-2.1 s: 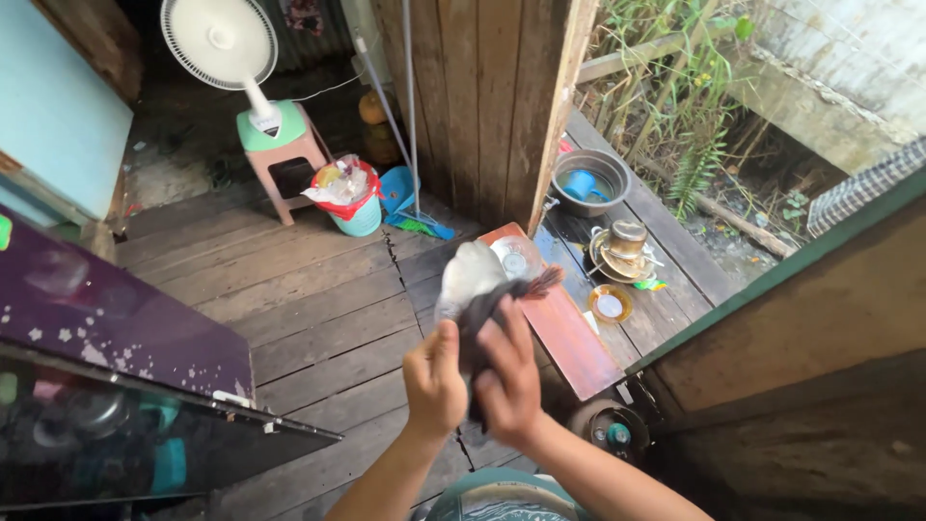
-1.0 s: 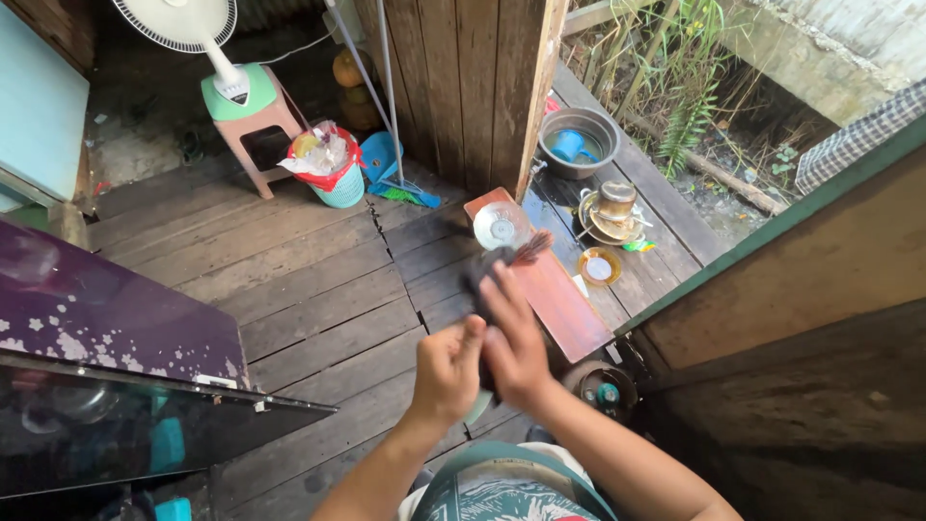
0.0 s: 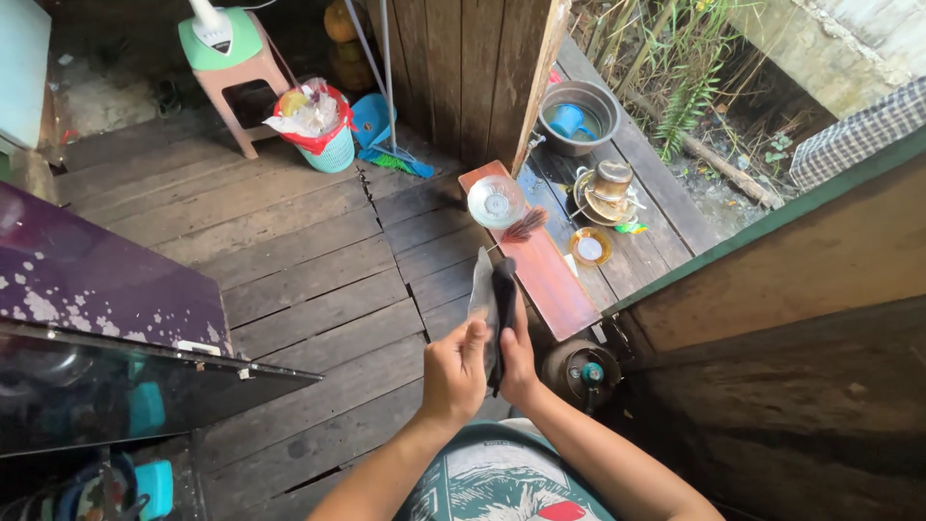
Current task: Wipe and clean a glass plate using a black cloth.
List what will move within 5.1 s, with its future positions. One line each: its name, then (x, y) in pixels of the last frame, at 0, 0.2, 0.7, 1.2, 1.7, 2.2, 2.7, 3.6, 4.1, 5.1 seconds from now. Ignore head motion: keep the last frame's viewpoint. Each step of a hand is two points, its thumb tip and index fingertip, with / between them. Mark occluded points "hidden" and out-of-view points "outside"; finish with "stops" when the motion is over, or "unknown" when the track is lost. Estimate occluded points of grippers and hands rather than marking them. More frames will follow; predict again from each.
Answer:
black cloth: (503, 301) (484, 290) (515, 274) (512, 309) (475, 327) (384, 325) (389, 287) (483, 249) (510, 245) (461, 278)
clear scalloped glass plate: (482, 304) (481, 322) (497, 310) (469, 329) (393, 346) (402, 347) (377, 331) (474, 315) (488, 310) (450, 334)
left hand: (482, 321)/(480, 349) (486, 322)/(495, 332) (507, 334)/(502, 352) (500, 419)/(483, 355) (300, 432)/(326, 339) (362, 385)/(351, 324) (347, 369)/(332, 307) (449, 319)/(437, 290) (457, 319)/(454, 275) (428, 330)/(414, 297)
right hand: (501, 347)/(501, 296) (499, 335)/(496, 293) (516, 310)/(505, 271) (562, 262)/(503, 269) (470, 327)/(457, 301) (401, 379)/(376, 325) (400, 335)/(384, 282) (470, 304)/(478, 248) (502, 289)/(510, 244) (462, 315)/(456, 271)

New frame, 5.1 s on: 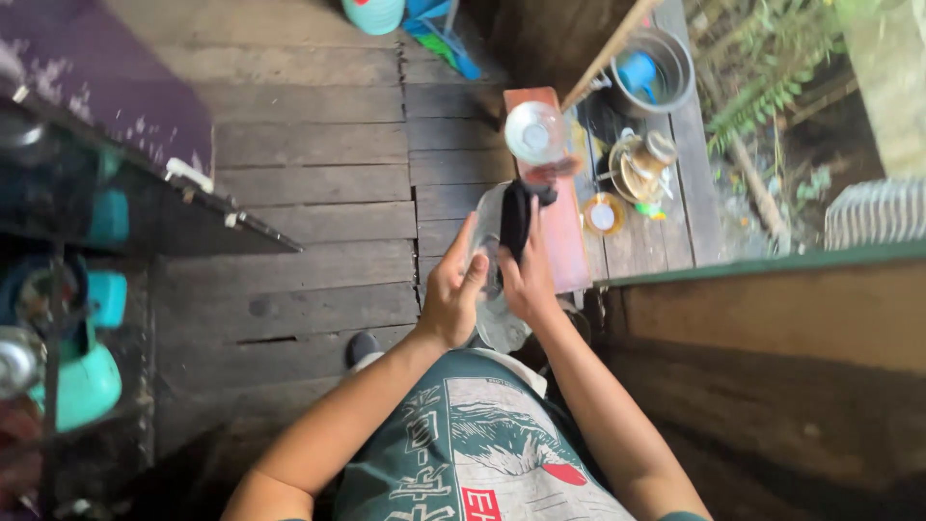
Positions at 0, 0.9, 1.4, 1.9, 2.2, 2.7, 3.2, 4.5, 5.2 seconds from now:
black cloth: (518, 214) (408, 239) (237, 356) (297, 305) (292, 297) (309, 275) (287, 312) (290, 323) (370, 292)
clear scalloped glass plate: (498, 268) (381, 360) (303, 411) (286, 354) (320, 329) (307, 331) (268, 375) outside hidden
left hand: (482, 256)/(471, 215) (365, 410)/(372, 369) (234, 396)/(286, 366) (254, 366)/(291, 336) (293, 342)/(326, 331) (318, 353)/(315, 334) (318, 395)/(301, 364) outside (165, 372)/(152, 361)
right hand: (503, 252)/(516, 205) (413, 267)/(404, 254) (252, 391)/(232, 329) (310, 310)/(283, 277) (324, 315)/(284, 282) (323, 276)/(308, 290) (267, 282)/(261, 305) (292, 319)/(286, 311) (397, 283)/(373, 276)

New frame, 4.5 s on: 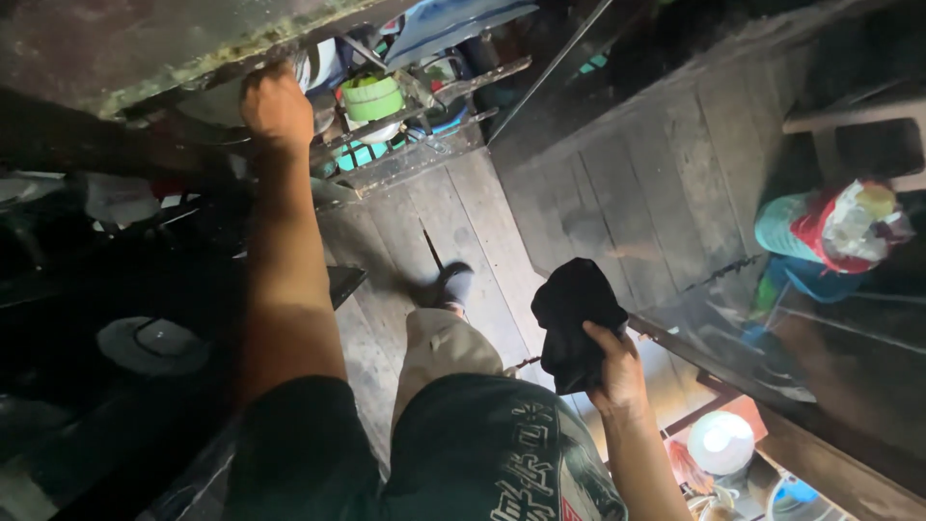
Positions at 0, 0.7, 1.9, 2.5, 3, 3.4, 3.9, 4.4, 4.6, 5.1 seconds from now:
black cloth: (577, 318) (618, 369) outside outside outside outside outside outside outside (905, 500)
clear scalloped glass plate: (721, 441) (721, 441) (721, 441) (721, 441) (744, 417) (781, 469) outside outside outside (813, 434)
left hand: (287, 70)/(287, 78) (477, 211)/(477, 192) (695, 457)/(694, 452) (702, 423)/(720, 428) (704, 415)/(717, 416) (773, 464)/(767, 459) outside outside outside (793, 433)/(741, 417)
right hand: (589, 325)/(581, 306) (646, 400)/(628, 361) outside outside outside outside outside outside outside (863, 512)/(902, 492)

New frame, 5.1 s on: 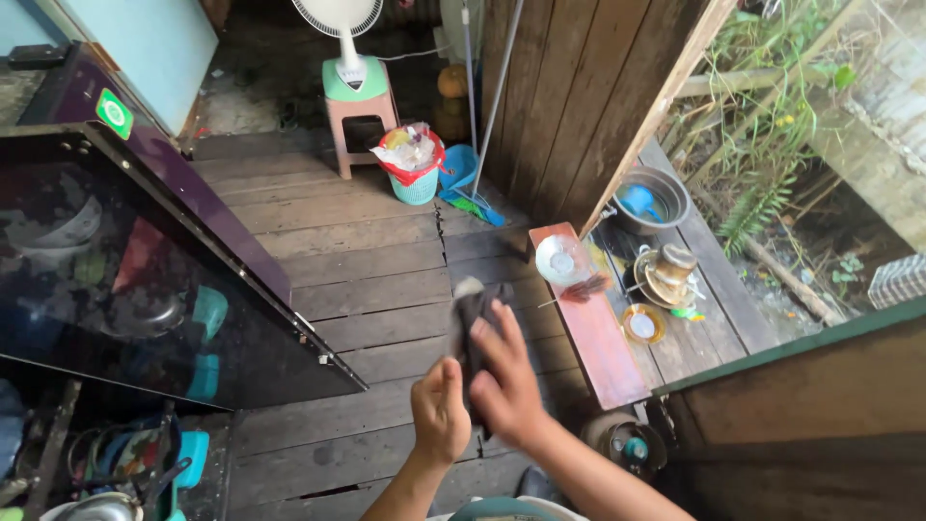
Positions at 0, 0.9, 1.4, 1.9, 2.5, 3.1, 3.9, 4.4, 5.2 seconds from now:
black cloth: (480, 330) (616, 311) (580, 319) (557, 288) (630, 328) (591, 331) (598, 313) (619, 314) (611, 314)
clear scalloped glass plate: (466, 340) (607, 357) (550, 304) (540, 311) (590, 317) (574, 370) (573, 352) (604, 344) (612, 363)
left hand: (451, 369)/(449, 392) (615, 372)/(598, 353) (523, 317)/(538, 302) (542, 325)/(538, 346) (565, 334)/(574, 330) (581, 378)/(570, 402) (563, 370)/(562, 373) (604, 355)/(602, 360) (619, 391)/(613, 375)
right hand: (483, 371)/(480, 325) (623, 367)/(614, 323) (579, 356)/(583, 314) (562, 331)/(562, 286) (623, 369)/(628, 319) (605, 366)/(597, 324) (592, 362)/(599, 317) (609, 357)/(617, 315) (627, 345)/(615, 308)

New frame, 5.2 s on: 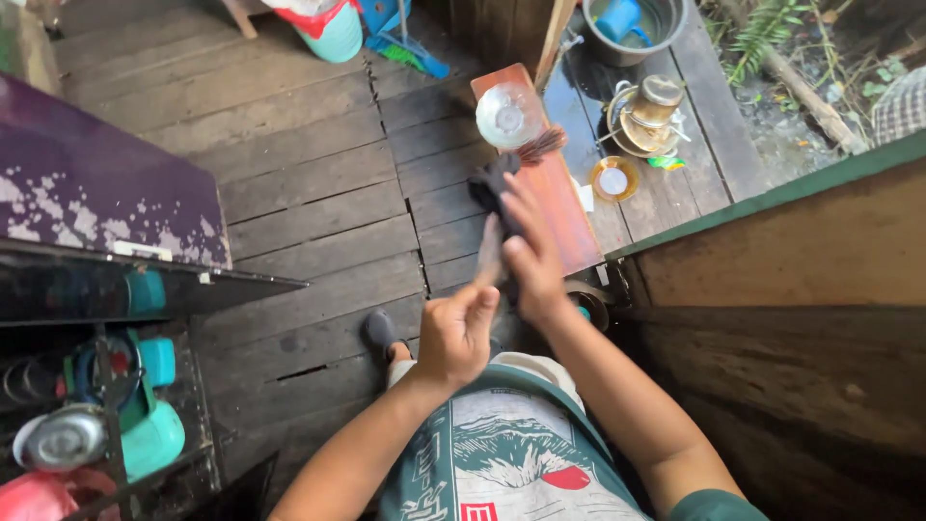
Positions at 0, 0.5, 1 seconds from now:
black cloth: (499, 200) (504, 252) (510, 262)
clear scalloped glass plate: (489, 260) (472, 245) (425, 248)
left hand: (493, 293)/(499, 271) (511, 330)/(505, 276) (329, 297)/(319, 194)
right hand: (514, 236)/(508, 191) (557, 212)/(498, 217) (515, 264)/(506, 243)

